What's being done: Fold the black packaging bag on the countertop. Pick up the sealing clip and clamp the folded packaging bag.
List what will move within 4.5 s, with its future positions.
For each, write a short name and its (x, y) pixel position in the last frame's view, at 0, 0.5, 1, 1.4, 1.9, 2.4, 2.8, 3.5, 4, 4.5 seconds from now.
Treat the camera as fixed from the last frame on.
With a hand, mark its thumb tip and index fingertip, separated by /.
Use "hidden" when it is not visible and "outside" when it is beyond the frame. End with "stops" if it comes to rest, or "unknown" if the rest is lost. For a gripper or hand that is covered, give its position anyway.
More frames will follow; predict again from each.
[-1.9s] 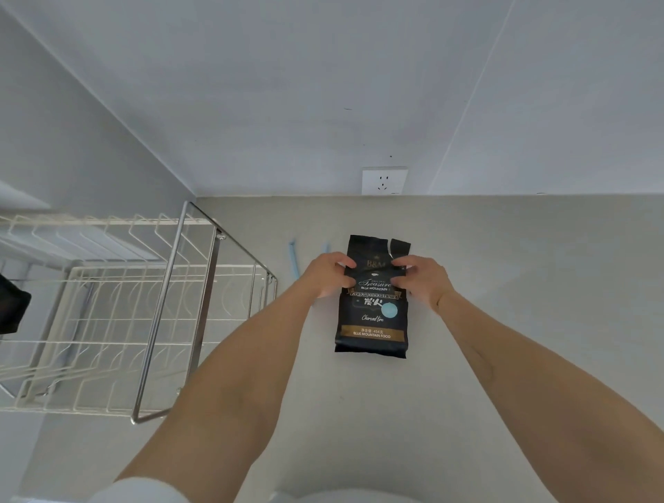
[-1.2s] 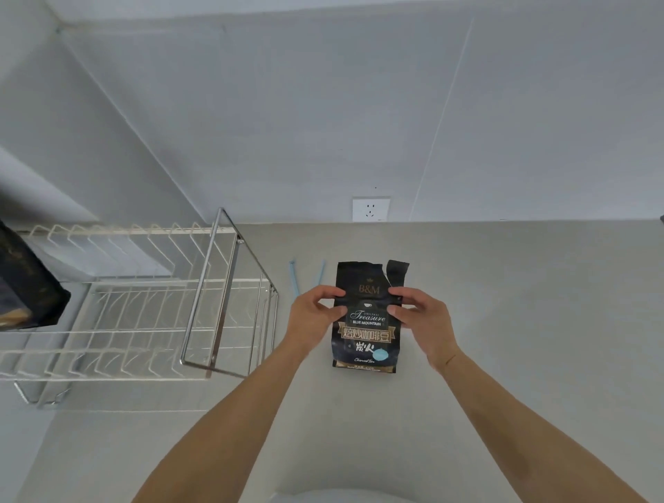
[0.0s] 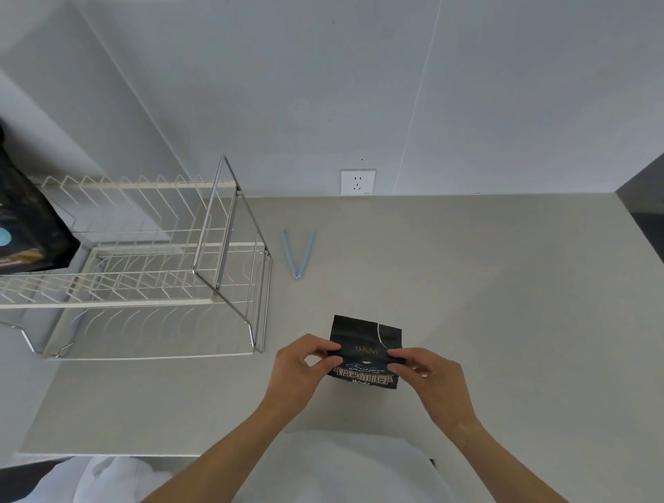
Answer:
small black coffee bag: (365, 355) (365, 360) (368, 359) (364, 357) (362, 357) (363, 359) (361, 364) (357, 382) stops
light blue sealing clip: (299, 256) (299, 256) (299, 256) (299, 256) (299, 256) (299, 256) (299, 256) (299, 256) (299, 256) (302, 282)
left hand: (337, 359)/(337, 349) (358, 360)/(357, 351) (364, 353)/(360, 351) (342, 342)/(337, 344) (335, 342)/(330, 340) (337, 350)/(337, 343) (329, 355)/(329, 351) (314, 358)/(324, 353) (308, 282)/(293, 267) (297, 297)/(294, 296)
right hand: (391, 367)/(388, 355) (375, 365)/(374, 357) (375, 361)/(374, 358) (377, 354)/(376, 355) (392, 353)/(392, 352) (388, 363)/(389, 352) (385, 363)/(384, 353) (369, 381)/(373, 371) stops

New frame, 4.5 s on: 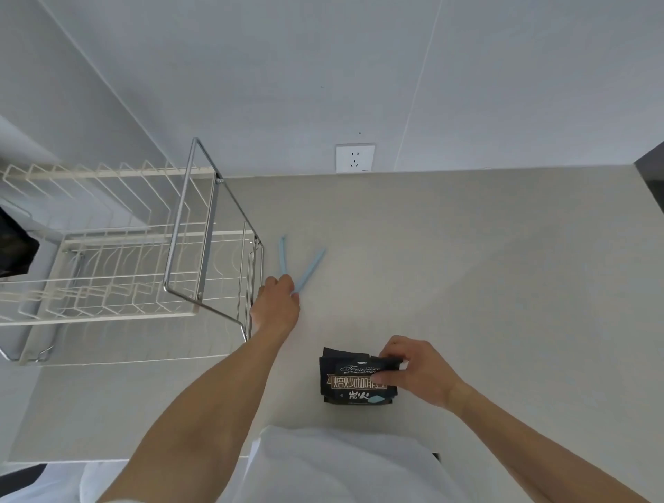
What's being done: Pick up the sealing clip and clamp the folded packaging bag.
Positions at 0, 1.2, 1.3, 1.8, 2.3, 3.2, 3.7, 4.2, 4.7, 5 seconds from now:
small black coffee bag: (359, 379) (359, 383) (360, 384) (361, 389) (363, 387) (364, 386) (366, 385) (367, 384) (368, 386) (372, 387)
light blue sealing clip: (297, 269) (362, 378) (363, 378) (368, 376) (373, 374) (377, 369) (381, 367) (380, 364) (385, 370) (385, 373)
left hand: (292, 289)/(289, 289) (323, 369)/(318, 362) (324, 370)/(318, 363) (333, 377)/(332, 354) (357, 380)/(358, 347) (358, 370)/(359, 352) (380, 366)/(375, 347) (384, 360)/(378, 347) (384, 355)/(386, 346) (381, 352)/(384, 353)
right hand: (373, 378)/(381, 373) (376, 372)/(376, 361) (375, 372)/(375, 360) (382, 378)/(381, 369) (384, 373)/(382, 363) (391, 366)/(392, 353) stops

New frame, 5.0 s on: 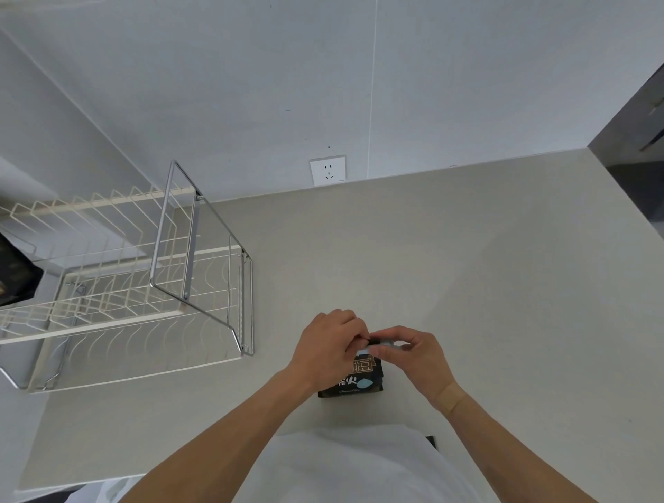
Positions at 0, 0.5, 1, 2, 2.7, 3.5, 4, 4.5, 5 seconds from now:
small black coffee bag: (356, 370) (356, 371) (353, 372) (335, 373) stops
light blue sealing clip: (362, 351) (363, 354) (358, 359) (330, 356) (328, 360) (326, 371) (328, 371) (327, 376) (330, 370)
left hand: (362, 336)/(365, 338) (364, 337)/(364, 340) (364, 338)/(364, 342) (316, 352)/(315, 346) (315, 359)/(313, 352) (312, 373)/(309, 360) (322, 373)/(318, 366) (314, 380)/(311, 372) (319, 373)/(313, 362)
right hand: (372, 349)/(370, 338) (369, 353)/(370, 342) (366, 358)/(372, 350) (322, 343)/(318, 347) (326, 348)/(322, 353) (316, 361)/(313, 354) (319, 363)/(316, 366) (319, 367)/(318, 366) (319, 366)/(319, 355)

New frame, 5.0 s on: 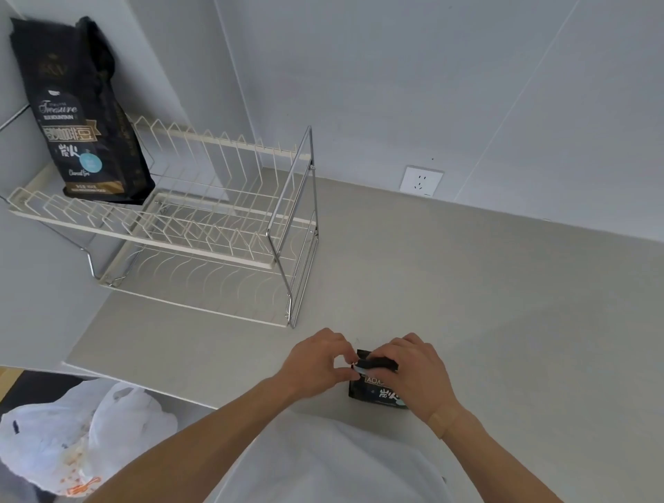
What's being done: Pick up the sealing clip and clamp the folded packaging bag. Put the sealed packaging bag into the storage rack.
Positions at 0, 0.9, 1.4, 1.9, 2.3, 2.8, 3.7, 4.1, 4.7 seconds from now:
small black coffee bag: (376, 382) (406, 392) (403, 390) (387, 383) (378, 383) (392, 382) (393, 374) (418, 305) (222, 86)
light blue sealing clip: (371, 373) (416, 377) (408, 382) (388, 375) (379, 376) (396, 380) (402, 368) (433, 294) (235, 52)
left hand: (360, 371)/(356, 358) (421, 371)/(416, 366) (417, 373)/(418, 368) (369, 371)/(368, 359) (370, 373)/(360, 365) (364, 393)/(368, 346) (359, 385)/(369, 341) (363, 322)/(375, 262) (165, 147)/(166, 65)
right hand: (364, 365)/(366, 355) (414, 386)/(423, 371) (416, 391)/(425, 382) (378, 360)/(377, 352) (375, 368)/(374, 369) (413, 414)/(421, 376) (401, 410)/(418, 367) (421, 353)/(449, 293) (234, 151)/(275, 71)

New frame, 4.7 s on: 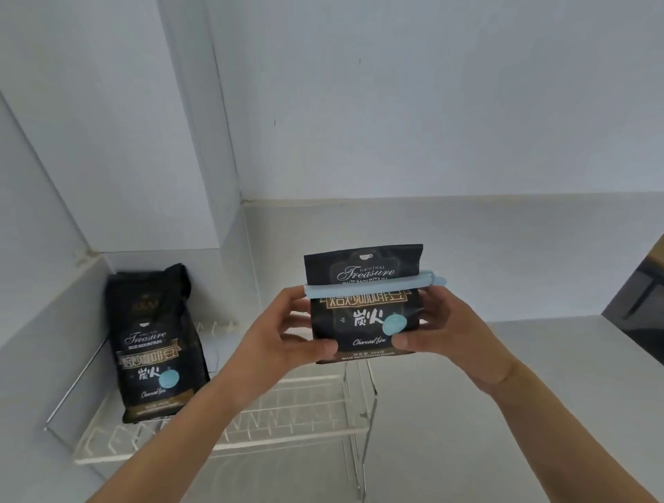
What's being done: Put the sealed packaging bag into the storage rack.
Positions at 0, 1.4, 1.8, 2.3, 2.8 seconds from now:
small black coffee bag: (365, 304) (262, 363) (263, 362) (256, 346) (261, 347)
light blue sealing clip: (372, 285) (269, 351) (270, 351) (263, 334) (267, 337)
left hand: (330, 351)/(319, 297) (239, 344)/(240, 318) (244, 334)/(249, 329) (237, 318)/(243, 318) (241, 327)/(245, 316)
right hand: (390, 342)/(388, 288) (287, 387)/(292, 352) (285, 387)/(291, 352) (275, 370)/(284, 336) (276, 371)/(285, 339)

